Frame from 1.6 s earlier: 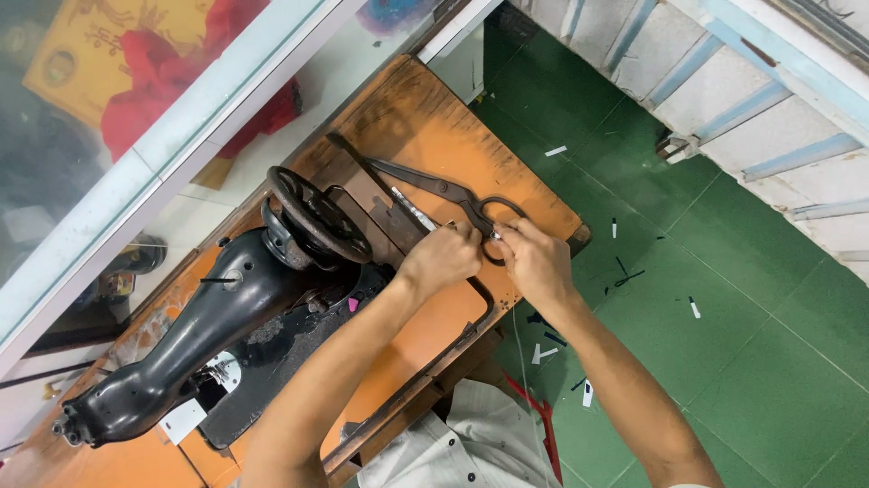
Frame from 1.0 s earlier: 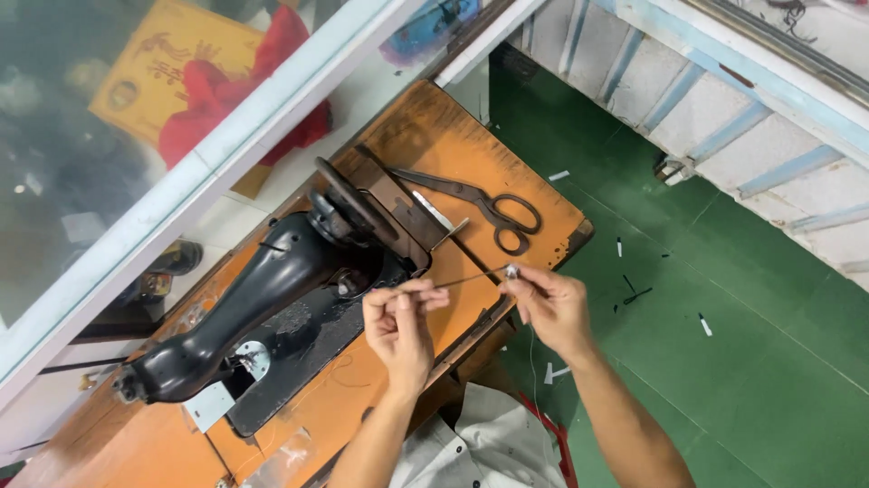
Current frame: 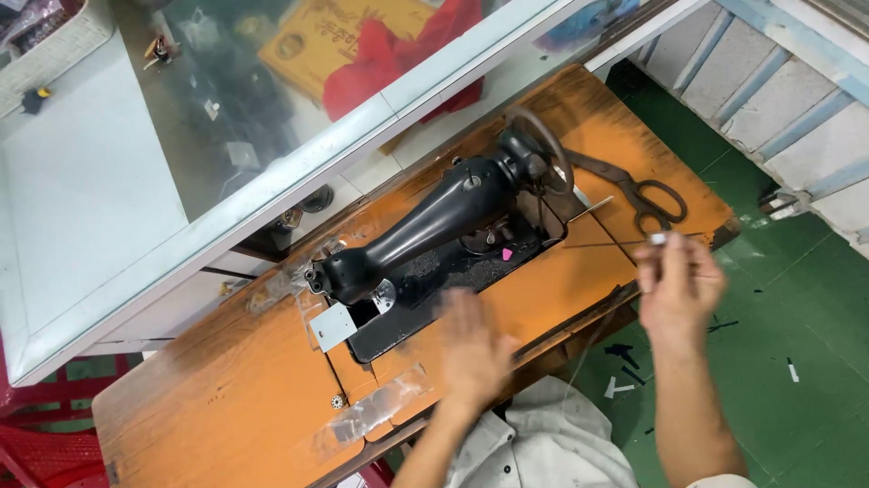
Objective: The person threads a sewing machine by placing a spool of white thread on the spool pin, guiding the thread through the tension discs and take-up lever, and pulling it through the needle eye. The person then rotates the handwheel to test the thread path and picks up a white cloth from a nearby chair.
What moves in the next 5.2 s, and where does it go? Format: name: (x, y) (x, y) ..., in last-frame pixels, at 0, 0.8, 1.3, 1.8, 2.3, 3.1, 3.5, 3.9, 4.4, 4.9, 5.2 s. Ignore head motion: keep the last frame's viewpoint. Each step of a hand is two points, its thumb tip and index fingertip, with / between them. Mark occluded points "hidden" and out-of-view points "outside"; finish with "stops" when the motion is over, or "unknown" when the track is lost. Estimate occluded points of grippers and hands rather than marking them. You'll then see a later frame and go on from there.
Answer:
small bobbin of white thread: (657, 239) (562, 215) (558, 207) (551, 206) (554, 208) stops
thin metal rod: (607, 244) (556, 216) (575, 201) (567, 197) (570, 199) stops
left hand: (501, 340)/(481, 303) (552, 226)/(552, 227) (543, 217)/(547, 211) (535, 220)/(539, 209) (538, 218)/(541, 209) stops
right hand: (672, 238)/(663, 247) (579, 227)/(567, 213) (566, 233)/(558, 208) (565, 233)/(560, 248) (565, 237)/(564, 256) stops

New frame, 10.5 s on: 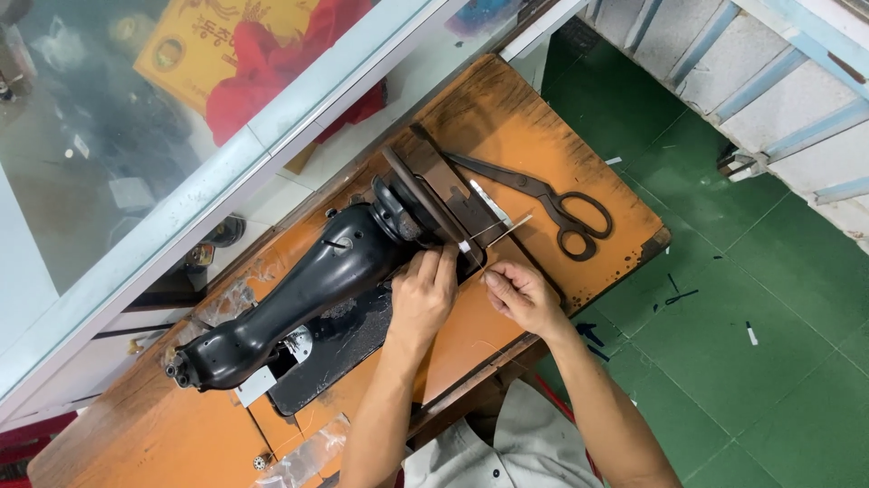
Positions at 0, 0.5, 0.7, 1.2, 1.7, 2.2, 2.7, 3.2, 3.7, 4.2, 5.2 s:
small bobbin of white thread: (463, 245) (463, 244) (463, 245) (519, 285) (684, 285) (563, 316) (534, 348) (351, 406) (354, 390) (354, 390) outside
white thread spool with orange top: hidden hidden hidden hidden hidden hidden (313, 217) (326, 242) stops
small metal bobbin case: (259, 462) (259, 462) (259, 462) (259, 462) (259, 462) (259, 462) (259, 462) (270, 460) (281, 458) (351, 440) (324, 357)
thin metal rod: (479, 235) (479, 233) (479, 234) (529, 286) (543, 215) hidden hidden hidden hidden hidden (530, 247)
left hand: (444, 260)/(453, 249) (446, 260)/(453, 249) (444, 261)/(454, 248) (493, 290)/(502, 291) (543, 209)/(541, 210) outside (328, 239)/(325, 223) (243, 426)/(237, 425) (282, 459)/(288, 441) (361, 430)/(365, 411) outside/(314, 479)
right hand: (487, 276)/(483, 293) (487, 275)/(483, 292) (485, 277)/(483, 294) (510, 295)/(510, 262) (700, 288)/(672, 266) (557, 325)/(546, 306) (524, 356)/(523, 350) (357, 417)/(352, 413) (346, 471)/(330, 455) (349, 454)/(343, 438) (337, 356)/(321, 339)

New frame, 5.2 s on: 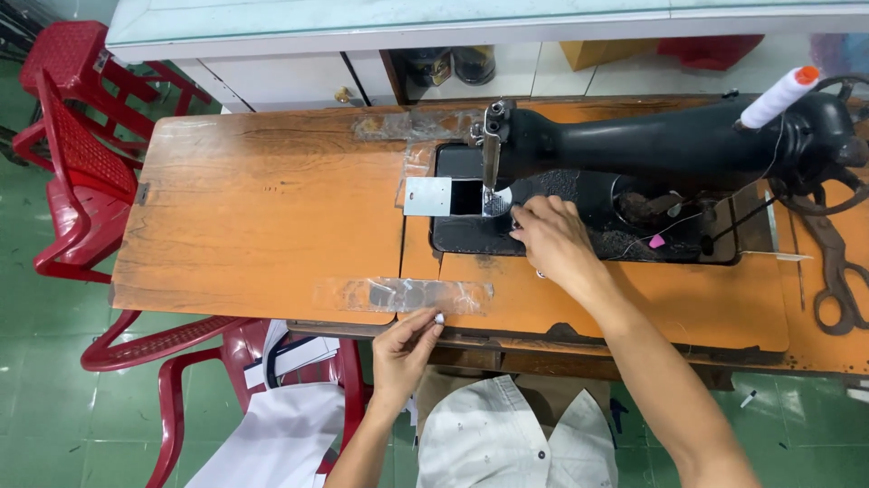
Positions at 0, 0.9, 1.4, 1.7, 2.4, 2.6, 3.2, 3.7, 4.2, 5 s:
small bobbin of white thread: (439, 317) (653, 294) (582, 275) (558, 298) (532, 331) (521, 327) (521, 347) (508, 353) (503, 306) hidden
small metal bobbin case: (517, 225) (539, 237) (517, 223) (522, 251) (537, 331) (526, 327) (527, 353) (514, 357) (505, 304) hidden
left hand: (440, 332)/(436, 313) (553, 383)/(552, 371) (519, 244)/(521, 234) (501, 343)/(503, 323) (522, 351)/(519, 319) (513, 342)/(517, 314) (511, 351)/(519, 334) (497, 354)/(508, 328) (492, 319)/(493, 301) (468, 198)/(471, 202)
right hand: (518, 236)/(516, 211) (643, 298)/(647, 279) (571, 285)/(570, 265) (555, 312)/(550, 296) (534, 368)/(524, 326) (536, 361)/(541, 325) (566, 361)/(554, 378) (534, 371)/(528, 354) (503, 320)/(500, 301) (597, 303)/(610, 281)

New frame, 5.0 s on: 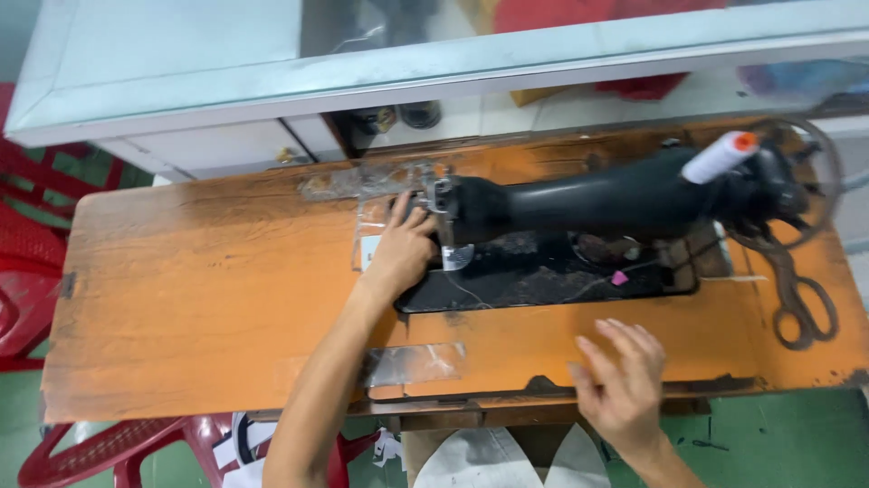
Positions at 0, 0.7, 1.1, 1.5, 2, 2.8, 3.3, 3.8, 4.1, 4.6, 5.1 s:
large dark metal scissors: (782, 263) (777, 270) (868, 294) (835, 384) (650, 360) (630, 381) (614, 383) outside (758, 256) (743, 267) (781, 283)
left hand: (429, 252)/(433, 255) (427, 257)/(424, 255) (427, 252)/(426, 251) (444, 248)/(434, 240) (516, 408)/(505, 351) (513, 407)/(500, 377) (513, 408)/(503, 379) (464, 426)/(460, 412) (511, 457)/(505, 443) (570, 371)/(571, 355) (536, 411)/(598, 405)
right hand: (573, 365)/(583, 339) (727, 232)/(737, 227) outside (837, 368)/(799, 371) (591, 348)/(614, 355) (573, 378)/(605, 384) (566, 376)/(592, 380) (862, 262)/outside (742, 217)/(750, 221) (726, 225)/(745, 225) (628, 396)/(663, 376)

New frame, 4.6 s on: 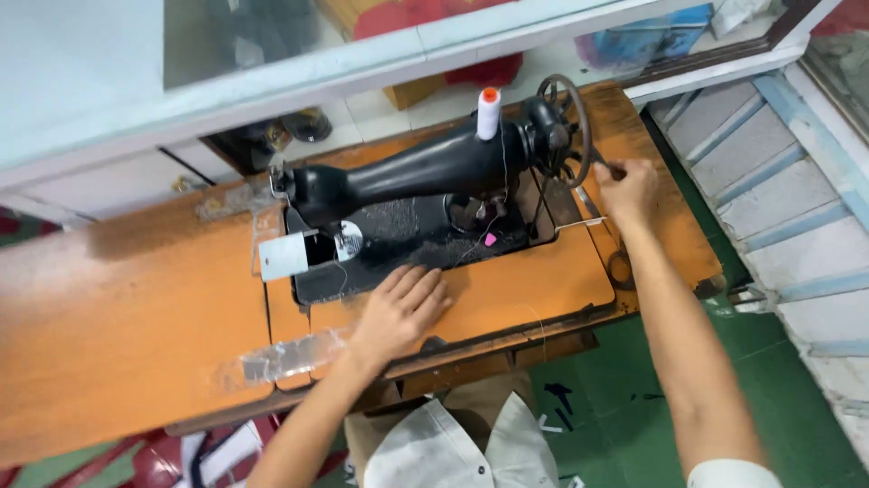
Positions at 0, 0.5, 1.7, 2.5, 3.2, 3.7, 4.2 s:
white thread spool with orange top: (487, 113) (487, 113) (487, 113) (487, 113) (505, 89) (509, 87) (533, 108)
left hand: (454, 303)/(451, 287) (455, 359)/(499, 337) (494, 256)/(500, 257) (368, 226)/(376, 232) (207, 162)/(215, 178) (292, 179)/(299, 181) (314, 188)/(323, 193)
right hand: (597, 168)/(613, 166) (525, 326)/(552, 302) (648, 135)/(643, 130) (642, 269)/(636, 256) (478, 60)/(495, 39) (477, 59)/(505, 35) (507, 73)/(520, 101)

